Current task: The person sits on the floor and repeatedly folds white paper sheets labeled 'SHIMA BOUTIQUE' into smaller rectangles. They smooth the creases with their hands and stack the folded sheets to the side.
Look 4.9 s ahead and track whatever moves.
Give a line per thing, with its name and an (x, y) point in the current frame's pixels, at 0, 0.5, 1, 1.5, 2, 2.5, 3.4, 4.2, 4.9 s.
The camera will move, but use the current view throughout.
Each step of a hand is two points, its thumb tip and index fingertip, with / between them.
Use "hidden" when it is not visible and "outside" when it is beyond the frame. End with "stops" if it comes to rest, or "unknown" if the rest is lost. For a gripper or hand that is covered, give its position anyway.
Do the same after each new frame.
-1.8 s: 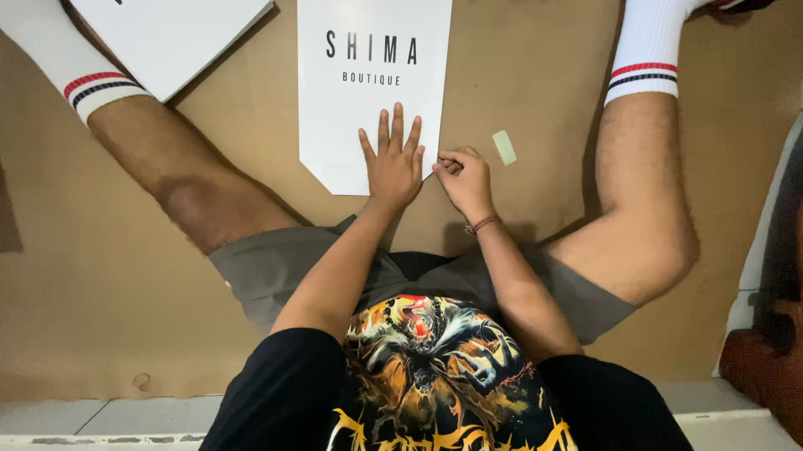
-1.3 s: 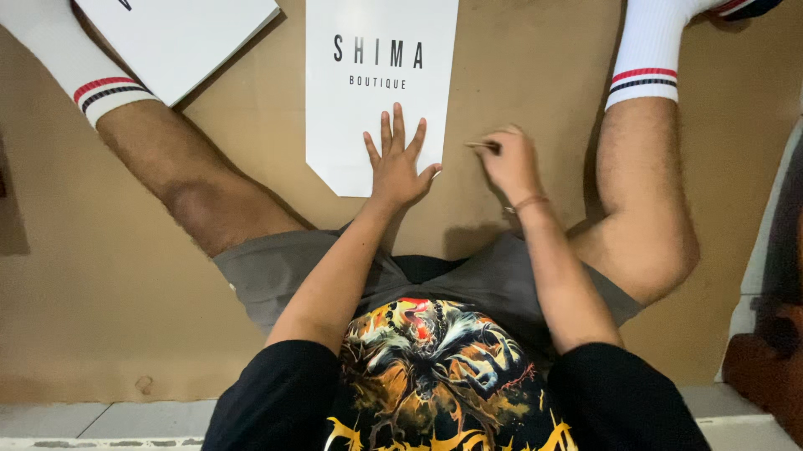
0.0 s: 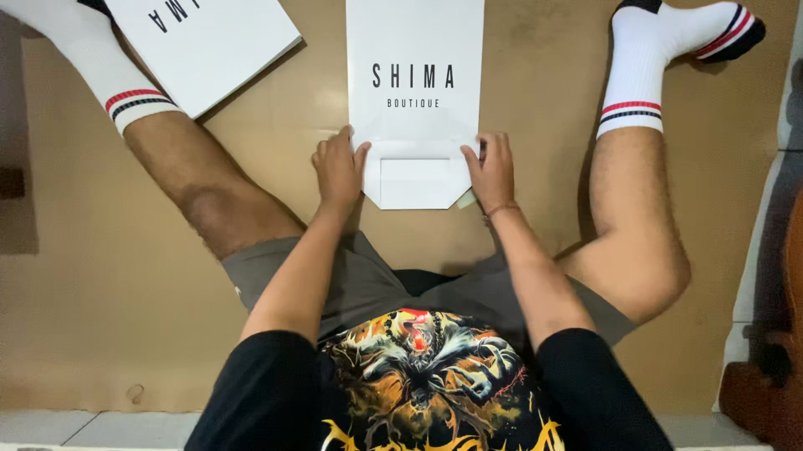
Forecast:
white SHIMA BOUTIQUE paper bag: (415, 90) (403, 95) (394, 100) (389, 115) (392, 116) (412, 133) (420, 95) (428, 125) outside
white SHIMA BOUTIQUE paper bag: (203, 40) (203, 40) (203, 40) (203, 40) (203, 40) (203, 40) (203, 40) (203, 40) outside
small pale green creasing tool: (465, 199) (465, 199) (507, 187) (480, 130) (502, 152) (522, 172) stops
left hand: (369, 147)/(353, 132) (403, 141)/(377, 113) (407, 140)/(391, 135) (405, 151)/(395, 160) (434, 169)/(399, 140) (375, 199)/(376, 179) (386, 188)/(379, 172) (375, 169)/(354, 160) (285, 52)/(261, 20)
right hand: (457, 150)/(475, 131) (430, 153)/(459, 129) (505, 198)/(503, 183) (478, 145)/(472, 140) (422, 231)/(409, 227) (474, 167)/(475, 143) (438, 174)/(453, 175) (470, 196)/(469, 177) (524, 90)/(527, 63)

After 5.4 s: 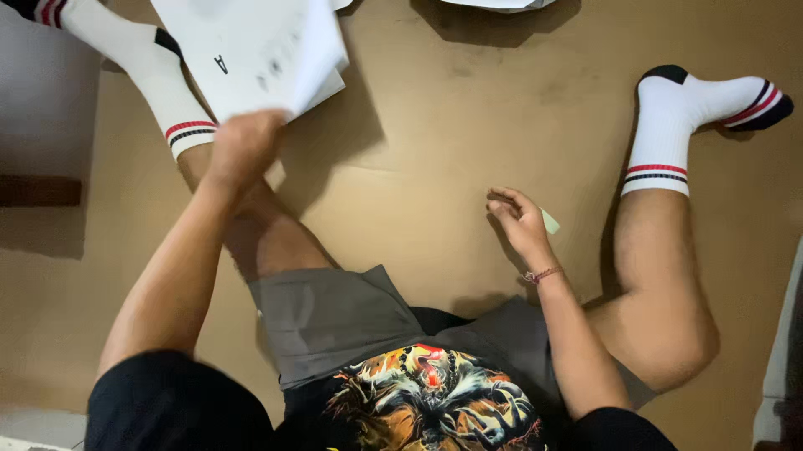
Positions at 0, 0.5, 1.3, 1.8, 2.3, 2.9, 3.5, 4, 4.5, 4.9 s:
white SHIMA BOUTIQUE paper bag: (286, 56) (406, 202) (379, 209) (377, 204) (378, 208) (434, 144) (476, 197) (454, 209) (449, 163) (405, 144)
small pale green creasing tool: (550, 222) (550, 222) (550, 222) (506, 208) (508, 217) (511, 228) stops
left hand: (269, 120)/(271, 118) (390, 209)/(400, 191) (455, 204)/(468, 192) (461, 213)/(468, 195) (460, 216)/(461, 187) (491, 250)/(493, 181) (386, 223)/(432, 211) (430, 265)/(443, 233) (451, 234)/(441, 200) (444, 209)/(436, 183)
right hand: (489, 203)/(494, 187) (491, 188)/(501, 179) (479, 224)/(465, 207) (502, 208)/(498, 204) (499, 242)/(496, 242) (512, 224)/(511, 192) (530, 235)/(505, 218) (469, 270)/(458, 247) (485, 213)/(487, 207) (451, 217)/(452, 214)

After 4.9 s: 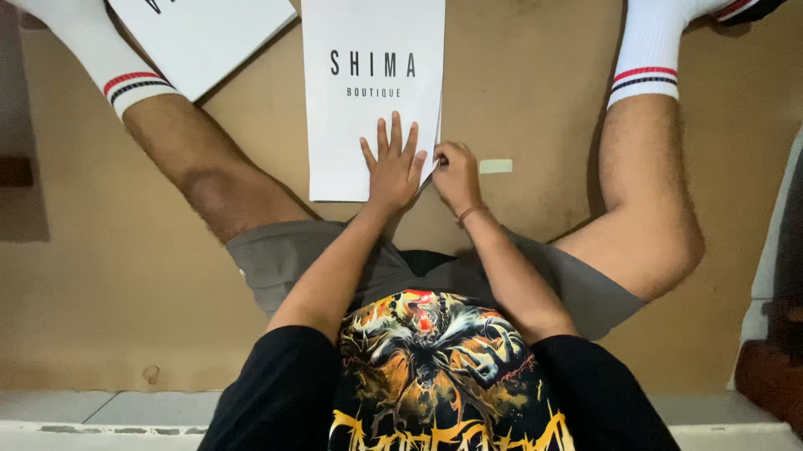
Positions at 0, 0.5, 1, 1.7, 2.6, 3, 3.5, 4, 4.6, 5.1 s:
white SHIMA BOUTIQUE paper bag: (374, 81) (375, 88) (385, 86) (388, 65) (393, 91) (393, 89) (395, 87) (393, 89) (399, 81) (441, 93)
small pale green creasing tool: (496, 165) (496, 165) (446, 118) (461, 181) hidden hidden (479, 176) (478, 170) hidden hidden
left hand: (425, 152)/(415, 124) (426, 153)/(422, 126) (449, 160)/(427, 119) (356, 171)/(362, 163) (458, 184)/(438, 109) (462, 182)/(438, 110) (461, 165)/(438, 103) (455, 170)/(432, 106) (450, 155)/(440, 116) (457, 199)/(469, 150)
right hand: (435, 161)/(435, 157) (441, 173)/(450, 157) (452, 130)/(446, 127) (466, 184)/(458, 175) (478, 183)/(470, 177) (463, 167)/(476, 162) (473, 172)/(487, 163) (489, 181)/(473, 179) (477, 173)/(478, 167) (486, 213)/(515, 136)

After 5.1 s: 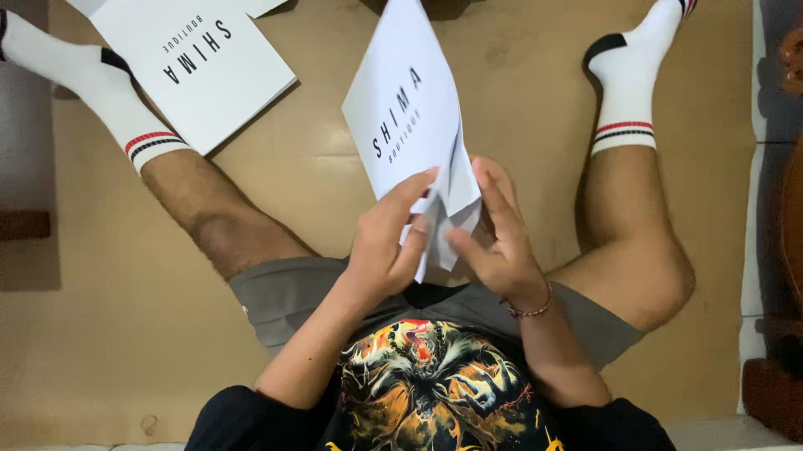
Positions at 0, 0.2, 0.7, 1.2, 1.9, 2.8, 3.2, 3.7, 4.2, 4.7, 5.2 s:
white SHIMA BOUTIQUE paper bag: (412, 135) (409, 131) (398, 152) (397, 171) (373, 120) (374, 125) (375, 125) (379, 115) (399, 115) (389, 125) (396, 138)
small pale green creasing tool: hidden hidden hidden hidden (496, 201) (478, 194) (430, 195) (450, 199) (470, 204) (492, 208) (507, 207)
left hand: (431, 223)/(440, 181) (423, 220)/(435, 184) (386, 244)/(366, 228) (392, 231)/(392, 224) (400, 187)/(355, 170) (437, 197)/(417, 162) (419, 188)/(415, 163) (331, 186)/(324, 177) (362, 169)/(340, 158) (392, 161)/(374, 138) (409, 171)/(393, 171)
right hand: (459, 235)/(476, 167) (460, 207)/(462, 182) (439, 229)/(434, 202) (419, 227)/(412, 220) (433, 194)/(431, 193) (485, 198)/(486, 196) (443, 212)/(427, 202) (453, 208)/(449, 198) (443, 159)/(456, 160) (420, 171)/(442, 138) (496, 222)/(493, 213)

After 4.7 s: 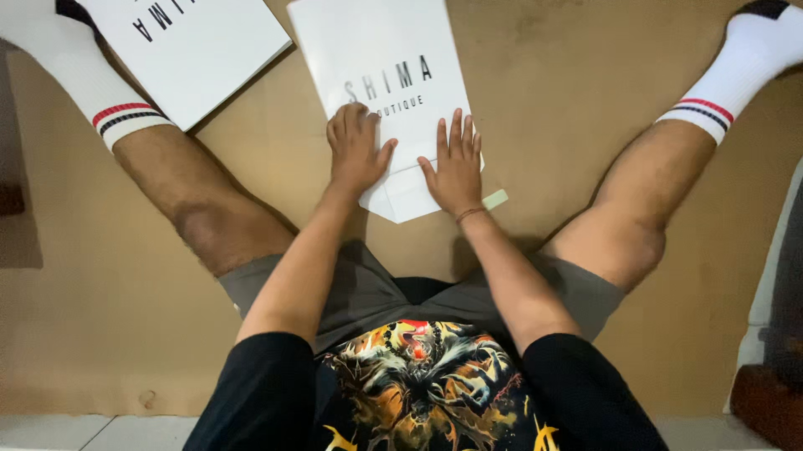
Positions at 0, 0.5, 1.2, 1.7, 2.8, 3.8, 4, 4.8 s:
white SHIMA BOUTIQUE paper bag: (389, 98) (395, 113) (391, 119) (403, 123) (410, 72) (428, 9) outside outside
white SHIMA BOUTIQUE paper bag: (186, 43) (186, 43) (186, 43) (186, 43) (186, 43) (186, 43) (186, 43) (169, 5)
small pale green creasing tool: (496, 198) (511, 196) (510, 178) (510, 165) (517, 172) stops
left hand: (391, 139)/(372, 112) (409, 151)/(391, 149) (406, 151)/(395, 161) (399, 189)/(385, 135) (373, 164)/(369, 155) (340, 78)/(321, 40) outside (192, 99)/(200, 83)
right hand: (421, 153)/(448, 117) (497, 209)/(495, 200) (415, 217)/(408, 215) (512, 162)/(508, 152) (430, 164)/(425, 153) (500, 130)/(498, 74) outside (451, 185)/(446, 174)

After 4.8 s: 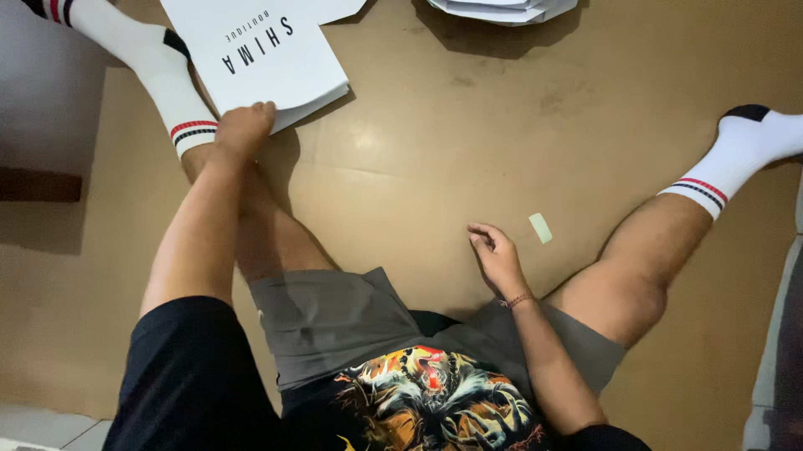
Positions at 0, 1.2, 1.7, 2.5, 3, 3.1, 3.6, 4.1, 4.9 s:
white SHIMA BOUTIQUE paper bag: (260, 53) (372, 212) (375, 204) (378, 206) (377, 207) (378, 204) (440, 184) (456, 200) (446, 201)
small pale green creasing tool: (541, 227) (541, 227) (541, 227) (468, 192) (481, 211) (484, 216) (502, 243) stops
left hand: (257, 128)/(266, 117) (451, 218)/(460, 198) (454, 207)/(470, 197) (467, 222)/(465, 181) (466, 219)/(461, 207) (474, 222)/(471, 208) (483, 307)/(472, 221) (381, 236)/(414, 226) (451, 267)/(454, 261)
right hand: (475, 233)/(471, 223) (468, 212)/(473, 209) (478, 231)/(468, 213) (479, 198)/(465, 194) (461, 240)/(476, 222) (468, 224)/(477, 213) (467, 292)/(496, 226) (514, 250)/(491, 234) (457, 260)/(455, 259)

